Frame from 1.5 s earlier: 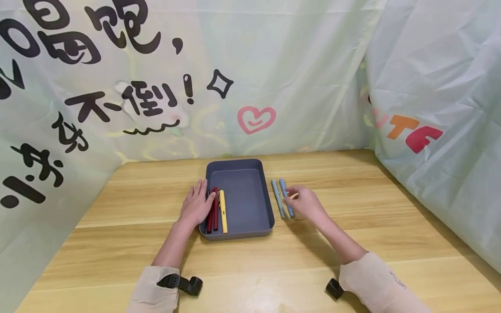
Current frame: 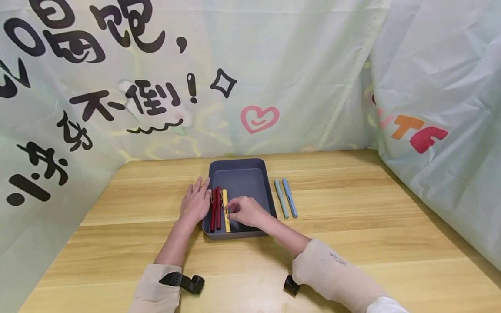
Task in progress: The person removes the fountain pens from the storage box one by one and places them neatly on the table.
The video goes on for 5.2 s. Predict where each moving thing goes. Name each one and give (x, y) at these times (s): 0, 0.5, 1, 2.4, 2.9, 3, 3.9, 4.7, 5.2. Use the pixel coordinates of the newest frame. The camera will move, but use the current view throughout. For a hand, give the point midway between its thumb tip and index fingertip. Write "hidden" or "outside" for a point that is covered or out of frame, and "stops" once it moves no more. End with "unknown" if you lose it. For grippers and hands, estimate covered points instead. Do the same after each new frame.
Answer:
yellow fountain pen: (226, 210) (226, 210) (230, 210) (235, 208) (239, 206) (240, 204) (258, 194) (272, 194) (280, 193)
right hand: (229, 215) (227, 218) (230, 219) (238, 215) (242, 212) (244, 211) (263, 202) (278, 201) (286, 200)

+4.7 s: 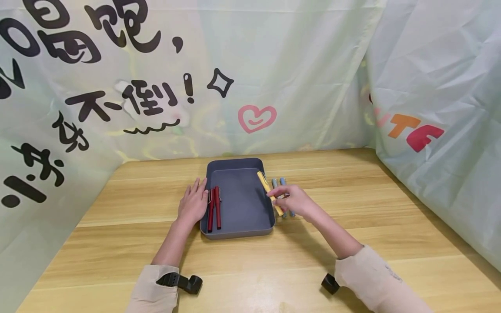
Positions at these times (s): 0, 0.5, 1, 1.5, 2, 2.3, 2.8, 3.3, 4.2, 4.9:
yellow fountain pen: (269, 193) (279, 192) (288, 191) (294, 191) (298, 191) stops
right hand: (275, 200) (284, 199) (290, 198) (296, 197) (299, 197) (301, 197) (302, 199) stops

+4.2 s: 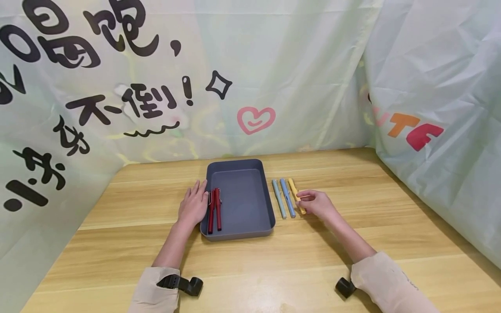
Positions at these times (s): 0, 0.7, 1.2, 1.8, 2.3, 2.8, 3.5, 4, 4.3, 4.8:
right hand: (301, 200) (303, 202) (303, 202) (302, 202) (303, 201) (306, 197) (293, 195) (271, 195) (258, 195) (238, 199)

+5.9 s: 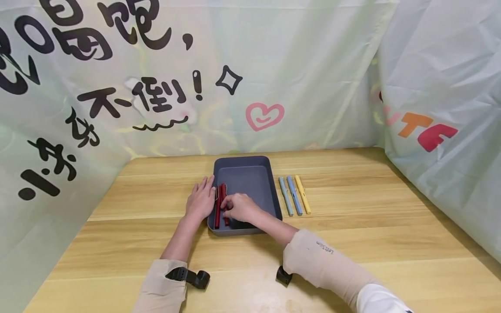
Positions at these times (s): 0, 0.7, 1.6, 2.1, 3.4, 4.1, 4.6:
dark red fountain pen: (225, 204) (231, 201) (236, 200) (238, 197) (268, 190) (287, 186) (300, 184)
right hand: (226, 214) (233, 213) (237, 210) (240, 205) (272, 197) (291, 194) (304, 192)

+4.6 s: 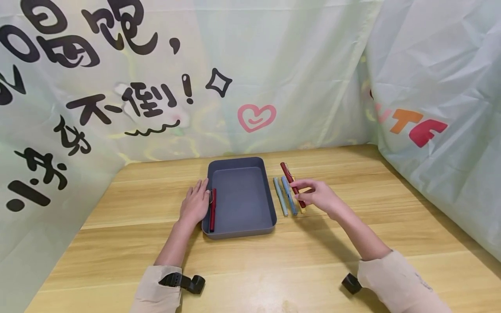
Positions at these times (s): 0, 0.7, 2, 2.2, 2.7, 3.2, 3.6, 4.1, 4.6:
dark red fountain pen: (293, 184) (301, 185) (307, 186) (308, 188) (308, 190) stops
right hand: (298, 192) (306, 191) (312, 192) (312, 193) (312, 194) stops

